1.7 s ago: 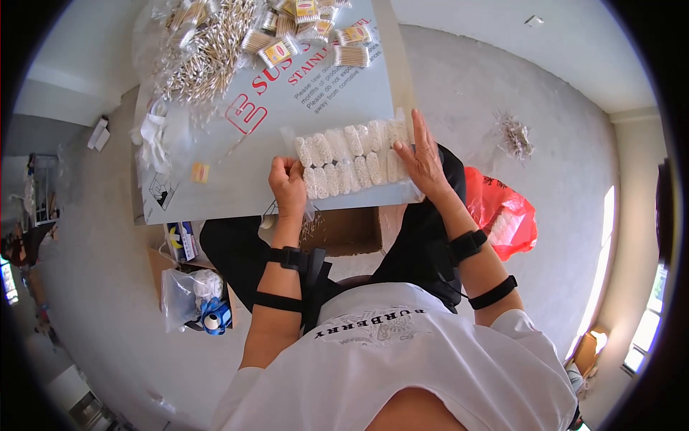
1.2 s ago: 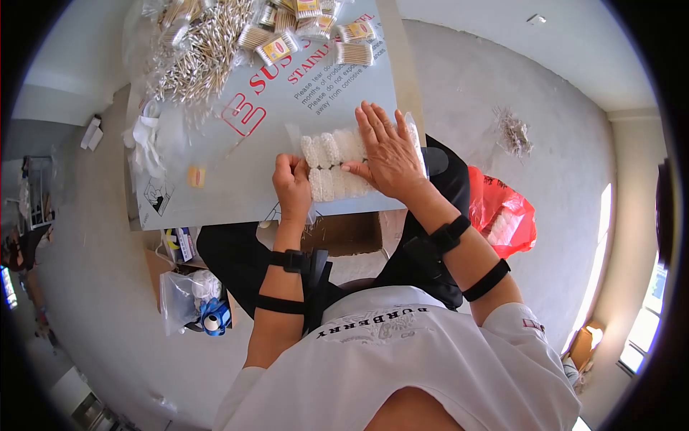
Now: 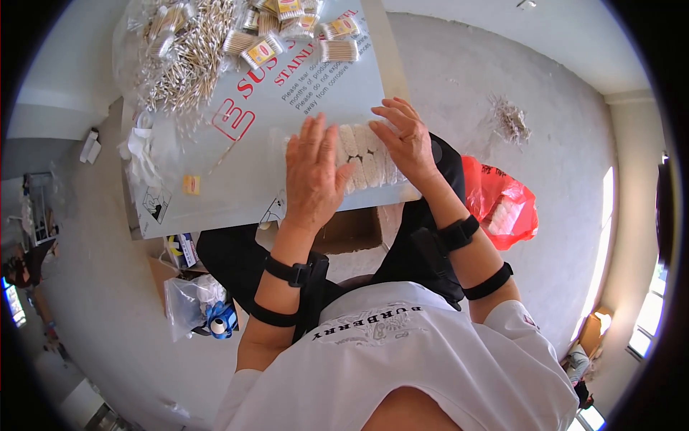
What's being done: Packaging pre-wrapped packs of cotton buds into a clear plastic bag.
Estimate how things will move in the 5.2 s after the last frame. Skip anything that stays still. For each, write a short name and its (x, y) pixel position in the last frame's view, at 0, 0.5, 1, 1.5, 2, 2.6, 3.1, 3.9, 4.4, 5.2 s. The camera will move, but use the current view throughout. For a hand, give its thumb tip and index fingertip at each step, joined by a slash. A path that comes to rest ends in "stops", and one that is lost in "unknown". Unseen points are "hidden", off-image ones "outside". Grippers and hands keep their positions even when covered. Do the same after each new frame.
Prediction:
clear plastic bag filled with cotton bud packs: (355, 157) (354, 157) (345, 160) (347, 160) (361, 157) (343, 160) (353, 158) (384, 175) (377, 184) (374, 190)
left hand: (338, 160)/(327, 126) (357, 185)/(346, 138) (306, 174)/(293, 176) (302, 169)/(292, 177) (294, 160)/(296, 169) (290, 156)/(299, 166) (294, 155)/(300, 160) (368, 161)/(368, 156) (346, 230)/(347, 197) (348, 226)/(360, 184)
right hand: (373, 127)/(374, 110) (369, 125)/(376, 104) (382, 153)/(399, 126) (386, 150)/(405, 124) (304, 205)/(299, 152) (367, 145)/(383, 106) (408, 134)/(408, 118) (432, 166)/(437, 108) (429, 174)/(428, 168) (427, 187)/(433, 177)

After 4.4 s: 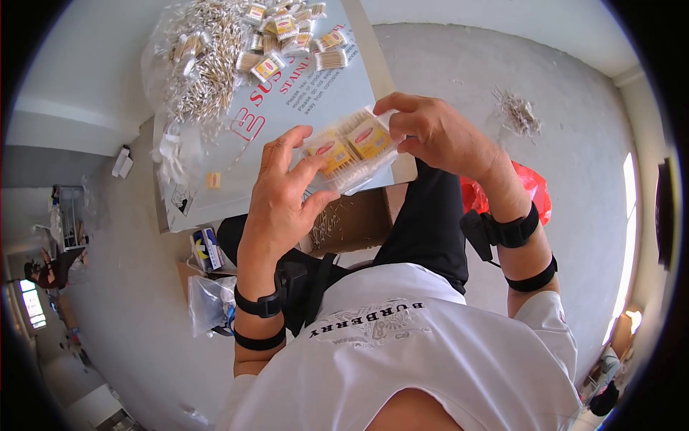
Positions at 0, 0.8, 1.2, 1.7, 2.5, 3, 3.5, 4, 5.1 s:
clear plastic bag filled with cotton bud packs: (351, 151) (347, 155) (352, 161) (347, 157) (346, 160) (342, 148) (341, 163) (337, 152) (332, 150)
left hand: (330, 194)/(325, 161) (328, 186)/(330, 147) (336, 198)/(351, 161) (331, 176)/(335, 164) (331, 163)/(324, 156) (326, 150)/(325, 148) (324, 158)/(320, 160) (326, 148)/(317, 146) (322, 147)/(309, 143)
right hand: (400, 141)/(396, 134) (398, 152)/(400, 141) (385, 186)/(361, 150) (370, 174)/(363, 153) (367, 158)/(375, 146) (356, 148)/(356, 137) (358, 159)/(356, 151) (352, 142)/(354, 135) (347, 142)/(349, 138)

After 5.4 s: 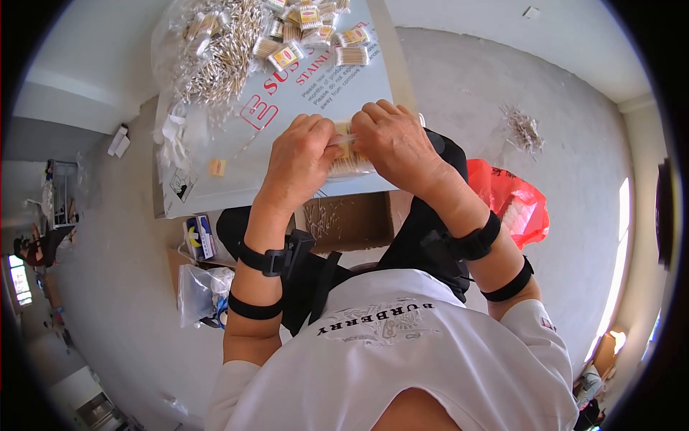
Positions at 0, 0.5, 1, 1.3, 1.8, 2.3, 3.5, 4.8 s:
clear plastic bag filled with cotton bud packs: (346, 151) (356, 164) (361, 160) (343, 140) (336, 154) (333, 154) (344, 155) (343, 156)
left hand: (337, 150)/(328, 143) (344, 166)/(341, 163) (347, 154)/(347, 151) (304, 136)/(298, 144) (286, 168)/(285, 178) (286, 166)/(284, 176) (298, 165)/(297, 173) (299, 162)/(298, 166)
right hand: (362, 141)/(366, 134) (366, 164)/(371, 157) (366, 154)/(368, 147) (446, 96)/(448, 89) (381, 150)/(376, 128) (365, 148)/(365, 111) (332, 172)/(351, 112) unknown

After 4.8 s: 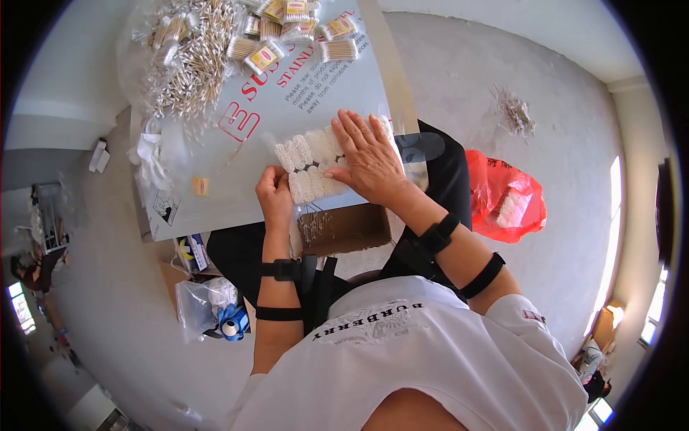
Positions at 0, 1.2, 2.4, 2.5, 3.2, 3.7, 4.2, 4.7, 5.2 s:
clear plastic bag filled with cotton bud packs: (334, 161) (336, 158) (335, 160) (335, 159) (338, 159) (341, 158) (343, 156) (341, 153) (357, 158)
left hand: (287, 170)/(287, 175) (283, 171)/(285, 173) (288, 171)/(290, 172) (289, 171)/(291, 172) (292, 171)/(294, 172) (295, 170)/(296, 169) (297, 170)/(298, 171) (294, 153)/(293, 156) (336, 169)/(346, 155)

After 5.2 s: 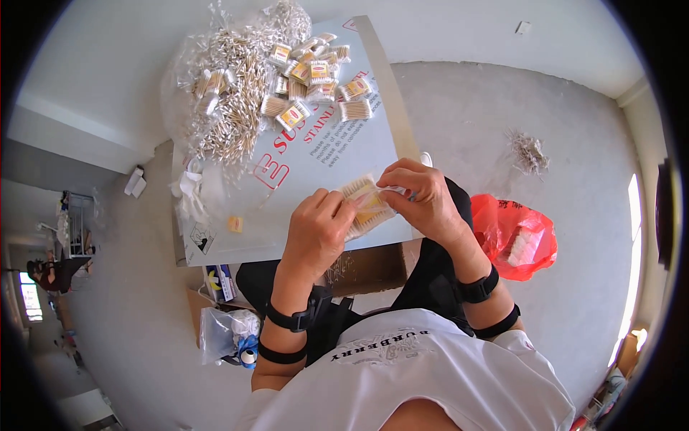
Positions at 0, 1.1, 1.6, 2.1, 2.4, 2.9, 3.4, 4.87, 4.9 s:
clear plastic bag filled with cotton bud packs: (364, 207) (341, 211) (343, 222) (348, 215) (366, 211) (349, 214) (343, 224) (345, 218) (344, 218)
small cotton bud pack with yellow label: (273, 106) hidden (259, 116) (269, 151) (362, 229) (367, 204) (360, 218) hidden hidden
small cotton bud pack with yellow label: (293, 115) (293, 115) (293, 115) (293, 115) (293, 115) (293, 115) (293, 115) (341, 220) (341, 220)
left hand: (348, 216)/(355, 204) (270, 120)/(278, 103) (251, 123)/(252, 111) (261, 165)/(250, 131) (344, 230)/(348, 222) (363, 232)/(360, 201) (291, 140)/(285, 138) (302, 229)/(288, 207) (300, 229)/(286, 206)
right hand: (385, 197)/(382, 184) (374, 189)/(385, 186) (370, 185)/(387, 177) (394, 183)/(400, 179) (394, 184)/(398, 181) (382, 192)/(389, 187) (382, 217)/(387, 198) (352, 250)/(334, 220) (352, 250)/(334, 220)

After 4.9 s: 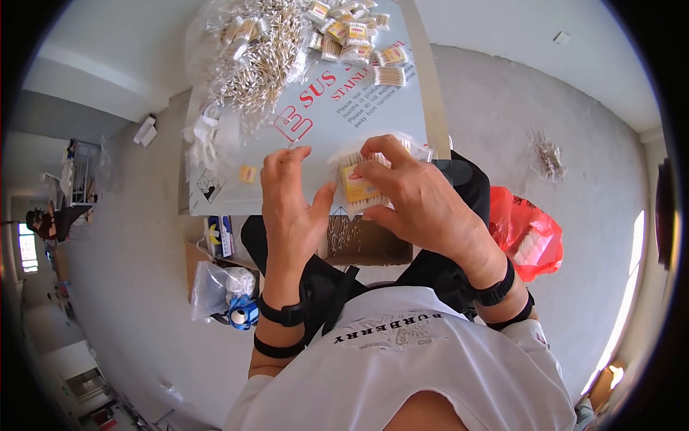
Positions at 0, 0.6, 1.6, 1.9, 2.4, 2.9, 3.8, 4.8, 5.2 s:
clear plastic bag filled with cotton bud packs: (371, 175) (367, 169) (374, 171) (374, 169) (367, 173) (360, 178) (373, 178) (398, 175) (393, 172)
small cotton bud pack with yellow label: (358, 183) (360, 176) (365, 164) (365, 160) (365, 172) (354, 177) (370, 183) hidden hidden
left hand: (321, 182)/(310, 154) (329, 165)/(320, 174) (364, 199)/(372, 177) (370, 201)/(376, 175) (339, 207)/(344, 183) (330, 203)/(334, 195) (363, 205)/(365, 172) (392, 193)/(403, 164) (393, 199)/(394, 167)
right hand: (375, 210)/(362, 175) (370, 203)/(350, 174) (406, 195)/(391, 149) (406, 185)/(388, 150) (384, 191)/(358, 151) (376, 182)/(345, 164) (396, 180)/(376, 162) (422, 157)/(425, 152) (421, 150)/(421, 151)

